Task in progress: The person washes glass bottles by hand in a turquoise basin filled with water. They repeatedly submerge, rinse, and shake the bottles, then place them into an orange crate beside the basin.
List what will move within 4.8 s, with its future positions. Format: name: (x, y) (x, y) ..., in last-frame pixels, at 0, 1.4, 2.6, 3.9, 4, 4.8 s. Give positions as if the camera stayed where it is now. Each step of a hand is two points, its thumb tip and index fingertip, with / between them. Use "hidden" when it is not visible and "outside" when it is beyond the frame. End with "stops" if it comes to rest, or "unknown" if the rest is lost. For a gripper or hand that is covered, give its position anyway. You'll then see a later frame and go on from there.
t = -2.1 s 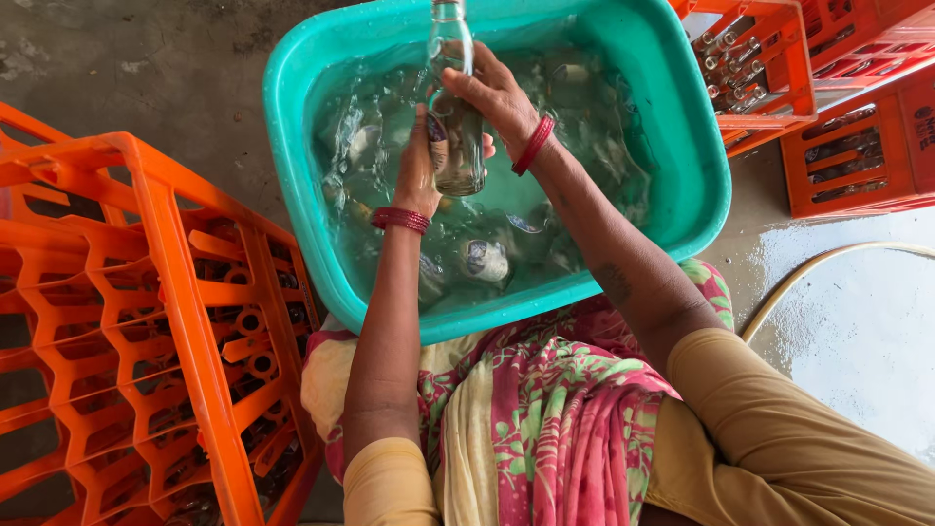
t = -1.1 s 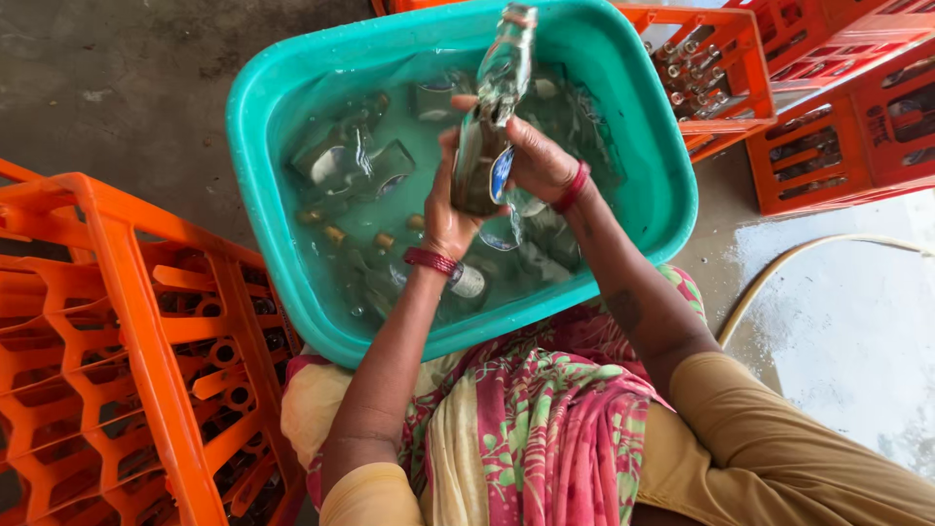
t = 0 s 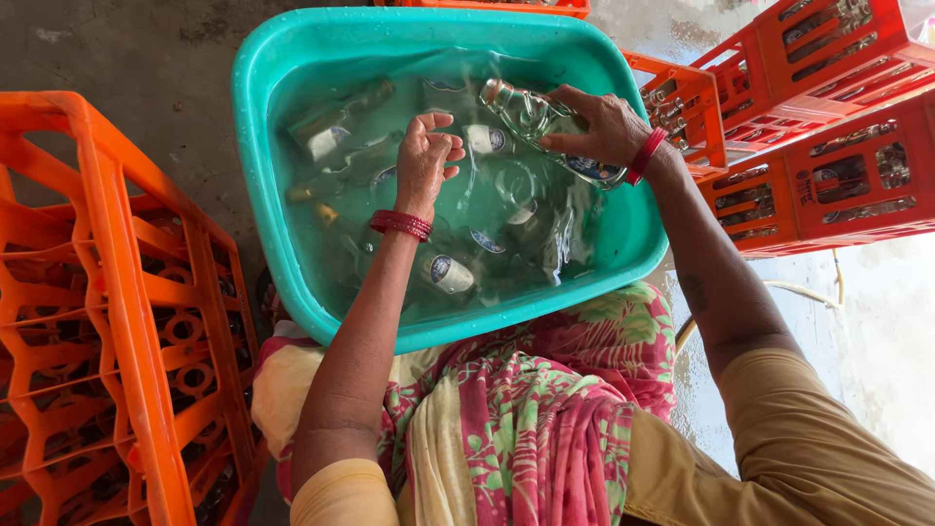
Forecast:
clear glass soda bottle with blue and white label: (555, 131) (569, 140) (593, 140) (606, 134) (606, 134) (600, 119)
left hand: (448, 137)/(448, 122) (457, 153)/(459, 134) (459, 151)/(460, 134) (461, 153)/(463, 135) stops
right hand: (546, 147)/(551, 103) (557, 163)/(557, 109) (579, 159)/(575, 109) (592, 149)/(584, 106) (592, 149)/(585, 104) (579, 148)/(570, 91)

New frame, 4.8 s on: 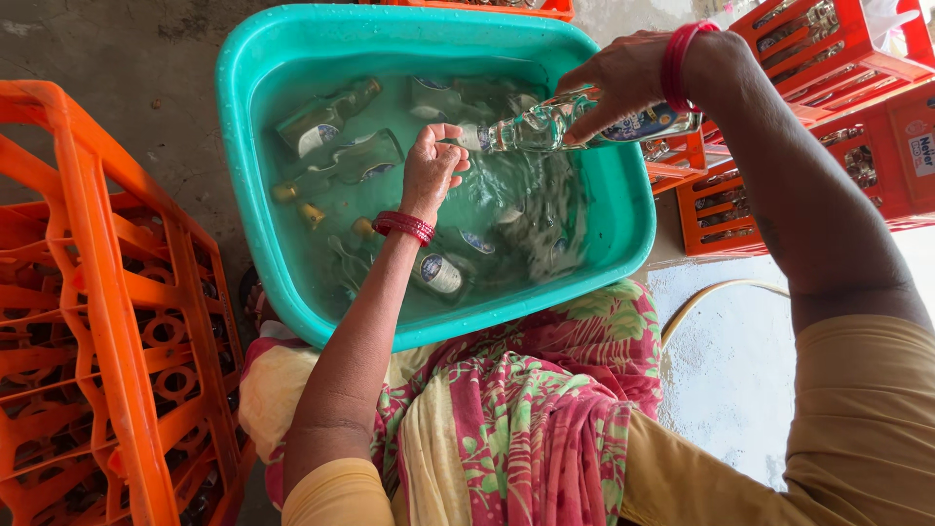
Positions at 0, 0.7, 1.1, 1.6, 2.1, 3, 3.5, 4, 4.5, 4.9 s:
clear glass soda bottle with blue and white label: (592, 121) (532, 146) (511, 144) (517, 142) (453, 164) (465, 178) stops
left hand: (456, 149)/(457, 133) (477, 124)/(491, 86) (490, 105)/(474, 76) (501, 99)/(481, 81) (424, 147)/(405, 138) (417, 179)/(399, 146) stops
right hand: (571, 150)/(562, 92) (533, 126)/(512, 140) (563, 135)/(506, 123) (577, 177)/(555, 150) (485, 176)/(485, 151) (483, 198)/(492, 167) stops

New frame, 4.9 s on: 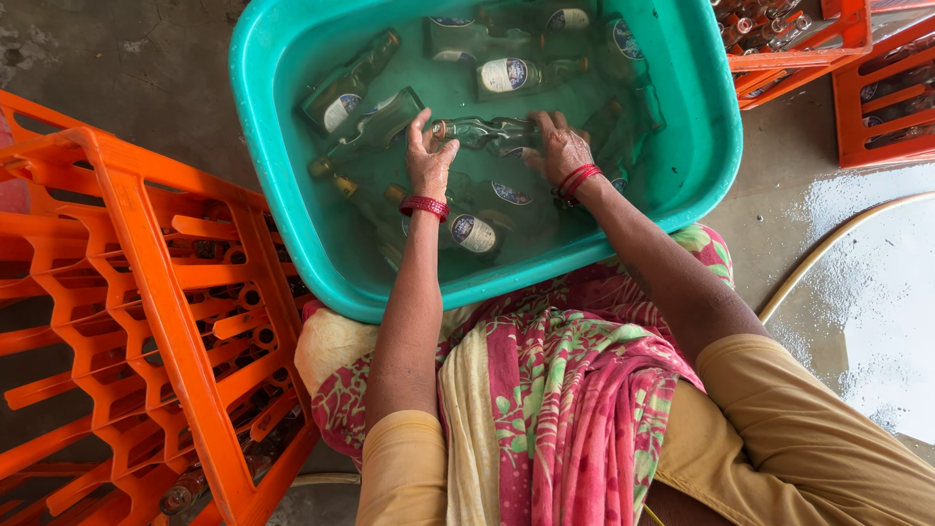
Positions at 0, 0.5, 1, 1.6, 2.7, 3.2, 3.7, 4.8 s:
clear glass soda bottle with blue and white label: (504, 134) (439, 134) (560, 73) (637, 50) (692, 19) (700, 22) (700, 19) (694, 27)
left hand: (455, 146)/(429, 112) (416, 106)/(397, 82) (508, 40)/(480, 7) (493, 184)/(475, 146) (486, 235)/(483, 213) stops
right hand: (525, 159)/(532, 118) (485, 181)/(489, 127) (598, 116)/(598, 72) (702, 68)/(724, 17) (772, 35)/outside (782, 37)/outside (789, 34)/outside (780, 33)/outside

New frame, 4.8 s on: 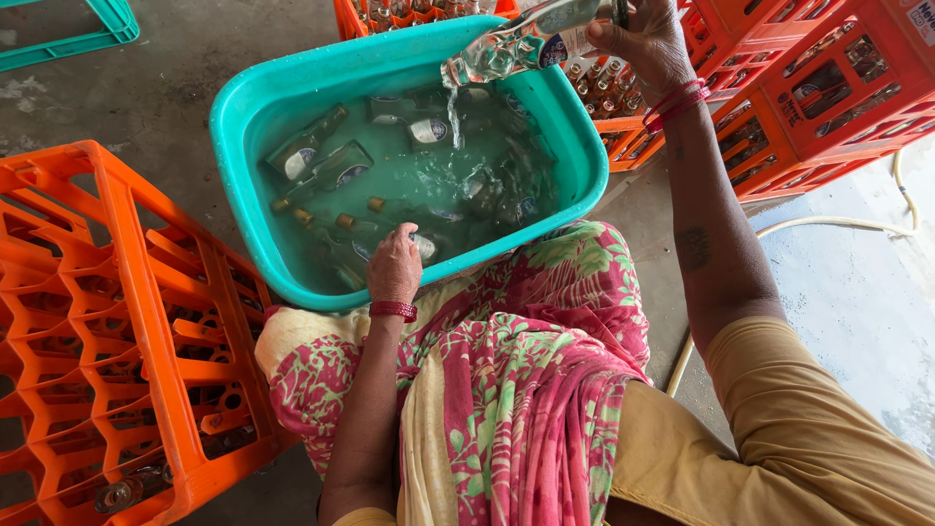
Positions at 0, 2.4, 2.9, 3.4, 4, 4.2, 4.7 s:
clear glass soda bottle with blue and white label: (536, 41) hidden outside outside hidden hidden hidden
clear glass soda bottle with label and rust-stained mouth: (443, 130) (443, 130) (443, 130) (462, 141) (485, 155) (482, 166) (490, 148)
right hand: (595, 38)/outside (463, 224)/(437, 207) (482, 220)/(461, 205) (478, 234)/(460, 222) (480, 196)/(467, 166) (504, 175)/(491, 148) (502, 206)/(504, 176)

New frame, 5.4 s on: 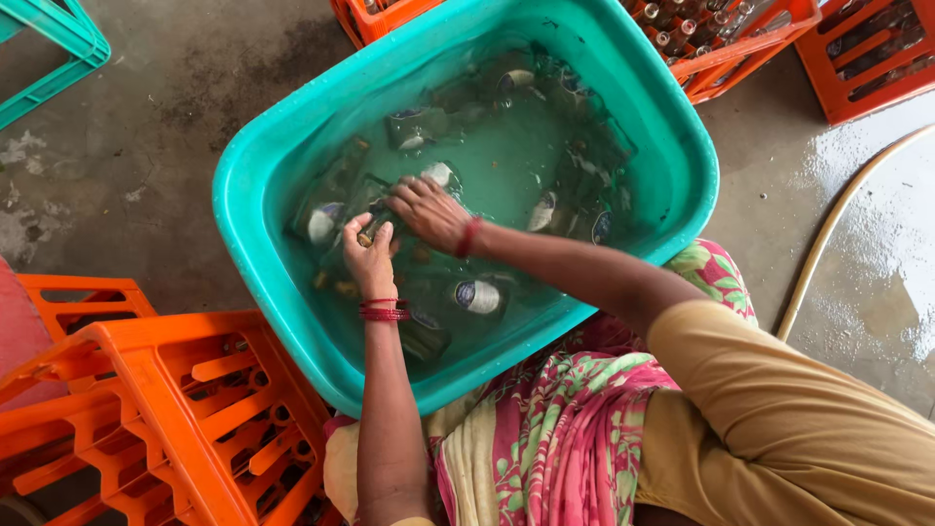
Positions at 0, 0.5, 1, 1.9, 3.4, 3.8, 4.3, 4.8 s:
clear glass soda bottle with label and rust-stained mouth: (411, 199) (458, 223) (466, 202) (452, 207) (460, 218) (466, 224) (443, 206) (451, 131)
left hand: (391, 225)/(372, 216) (436, 235)/(430, 213) (441, 227)/(432, 204) (415, 225)/(406, 216) (428, 230)/(419, 222) (422, 226)/(422, 224) (397, 211)/(377, 178) (366, 241)/(358, 219)
right hand: (410, 227)/(392, 197) (458, 244)/(435, 211) (458, 234)/(447, 203) (452, 221)/(428, 197) (452, 246)/(424, 218) (460, 249)/(433, 212) (445, 232)/(435, 184) (461, 143)/(432, 125)

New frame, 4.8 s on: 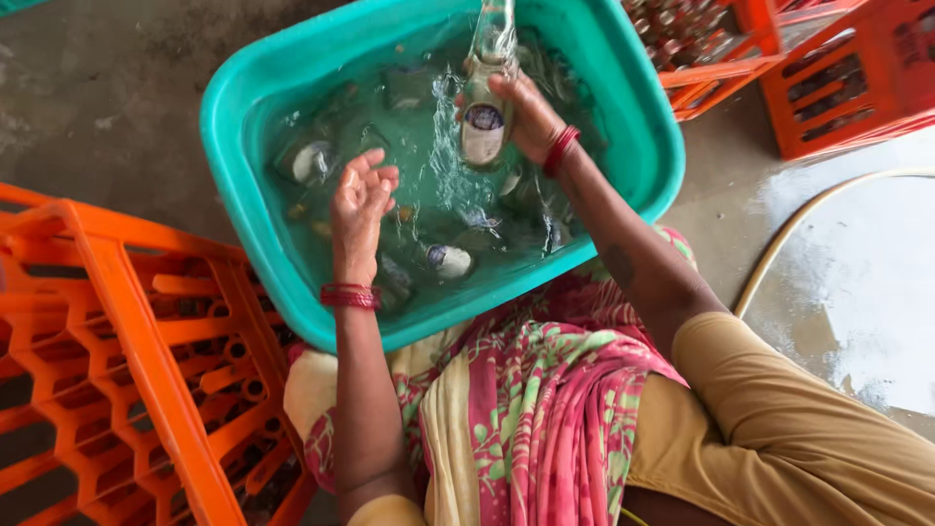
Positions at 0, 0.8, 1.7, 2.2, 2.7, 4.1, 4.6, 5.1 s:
clear glass soda bottle with label and rust-stained mouth: (489, 88) (551, 115) (582, 92) (580, 90) (583, 87) (462, 92) (487, 89) (541, 88)
left hand: (389, 183)/(383, 162) (398, 148)/(395, 129) (401, 150)/(401, 137) (401, 151)/(401, 138) (404, 151)/(404, 139) (497, 177)/(480, 135) (490, 176)/(461, 127) (425, 150)/(410, 117)
right hand: (500, 96)/(471, 81) (547, 124)/(531, 78) (574, 110)/(558, 62) (571, 111)/(557, 61) (574, 109)/(556, 59) (480, 53)/(438, 44) (462, 78)/(449, 34) (506, 94)/(487, 51)

